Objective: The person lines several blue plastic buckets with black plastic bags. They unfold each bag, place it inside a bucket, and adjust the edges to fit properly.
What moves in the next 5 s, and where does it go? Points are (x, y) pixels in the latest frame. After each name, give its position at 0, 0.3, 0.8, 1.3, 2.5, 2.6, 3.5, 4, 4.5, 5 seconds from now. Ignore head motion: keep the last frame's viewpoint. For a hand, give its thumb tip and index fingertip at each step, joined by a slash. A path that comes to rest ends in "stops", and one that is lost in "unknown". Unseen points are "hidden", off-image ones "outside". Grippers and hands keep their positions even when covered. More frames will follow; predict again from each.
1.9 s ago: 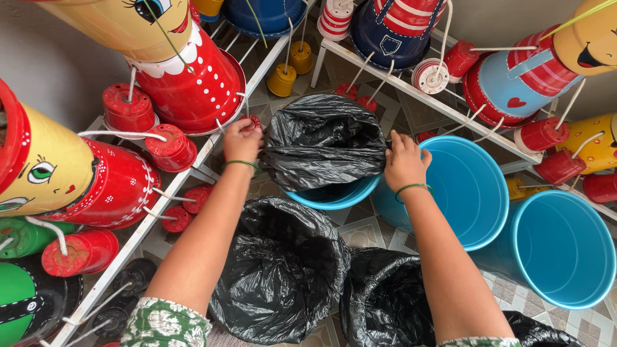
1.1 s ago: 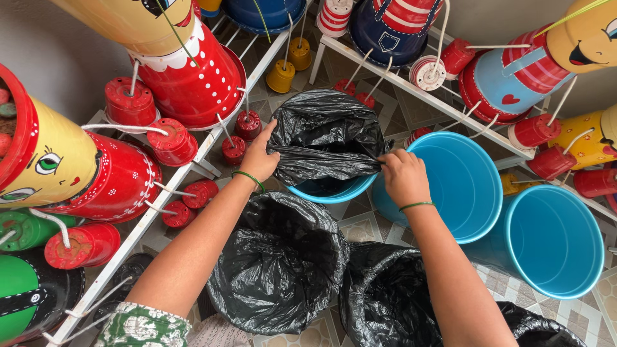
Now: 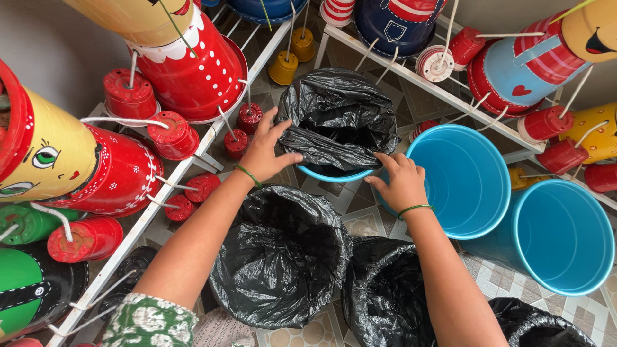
black plastic bag: (337, 120) (337, 121) (337, 122) (341, 122) (338, 123) (338, 124) (339, 122) (342, 126) (346, 128) (348, 130)
left hand: (298, 158)/(289, 121) (294, 157)/(285, 139) (296, 170)/(297, 145) (296, 167)/(297, 165) (322, 188)/(320, 183) (319, 182)/(320, 171) (310, 182)/(309, 173) (290, 131)/(282, 128) (284, 120)/(276, 125) (284, 135)/(277, 140)
right hand: (368, 181)/(377, 155) (368, 178)/(375, 159) (368, 178)/(374, 157) (374, 180)/(380, 171) (355, 196)/(357, 190) (353, 198)/(356, 191) (329, 188)/(329, 161) (344, 188)/(343, 184) (342, 201)/(345, 174) (355, 193)/(354, 184)

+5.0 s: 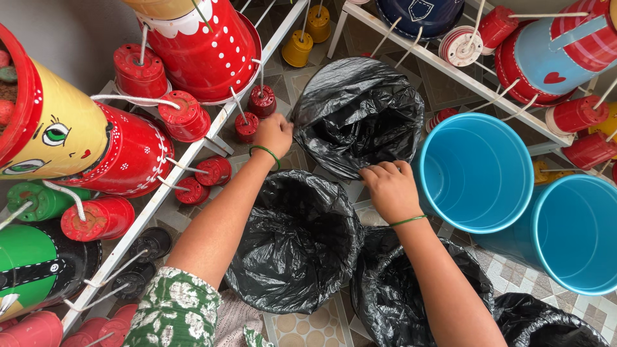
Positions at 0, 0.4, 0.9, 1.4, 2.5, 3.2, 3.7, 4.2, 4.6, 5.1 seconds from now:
black plastic bag: (358, 116) (357, 119) (350, 123) (351, 129) (349, 131) (348, 133) (350, 136) (350, 142) (348, 130) (341, 126)
blue plastic bucket: (358, 120) (357, 124) (350, 128) (351, 132) (349, 136) (348, 137) (350, 140) (350, 146) (348, 135) (341, 130)
left hand: (291, 120)/(285, 125) (303, 112)/(296, 105) (285, 105)/(280, 99) (299, 104)/(302, 91) (306, 111)/(306, 83) (296, 118)/(306, 81) (307, 112)/(310, 91) (315, 111)/(318, 92) (301, 104)/(299, 88) (338, 142)/(360, 125)
right hand: (364, 180)/(363, 171) (341, 185)/(336, 167) (357, 193)/(343, 183) (358, 201)/(340, 191) (349, 206)/(339, 190) (407, 137)/(414, 102) (396, 129)/(403, 91) (382, 108)/(391, 66) (341, 162)/(349, 132) (332, 179)/(349, 158)

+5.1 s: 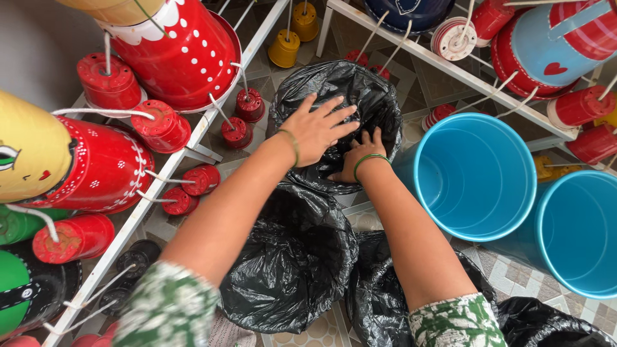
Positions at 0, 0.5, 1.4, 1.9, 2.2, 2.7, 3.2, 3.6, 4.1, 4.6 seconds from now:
black plastic bag: (335, 125) (334, 124) (335, 125) (335, 133) (335, 130) (335, 127) (334, 125) (340, 108) (342, 113) (339, 107)
blue plastic bucket: (335, 129) (334, 128) (335, 128) (335, 136) (335, 134) (334, 130) (334, 128) (340, 112) (342, 117) (339, 111)
left hand: (333, 142)/(355, 123) (312, 138)/(314, 125) (313, 149)/(320, 120) (302, 118)/(317, 77) (292, 103)/(291, 69) (274, 83)/(275, 94) (299, 183)/(308, 155) (289, 147)/(290, 147) (289, 167)/(304, 135) (293, 156)/(297, 160)
right hand: (329, 180)/(347, 157) (342, 163)/(356, 156) (354, 157)/(350, 140) (371, 133)/(378, 93) (388, 129)/(403, 97) (394, 122)/(394, 111) (348, 206)/(344, 170) (374, 167)/(367, 160) (374, 169)/(371, 167) (364, 167)/(359, 161)

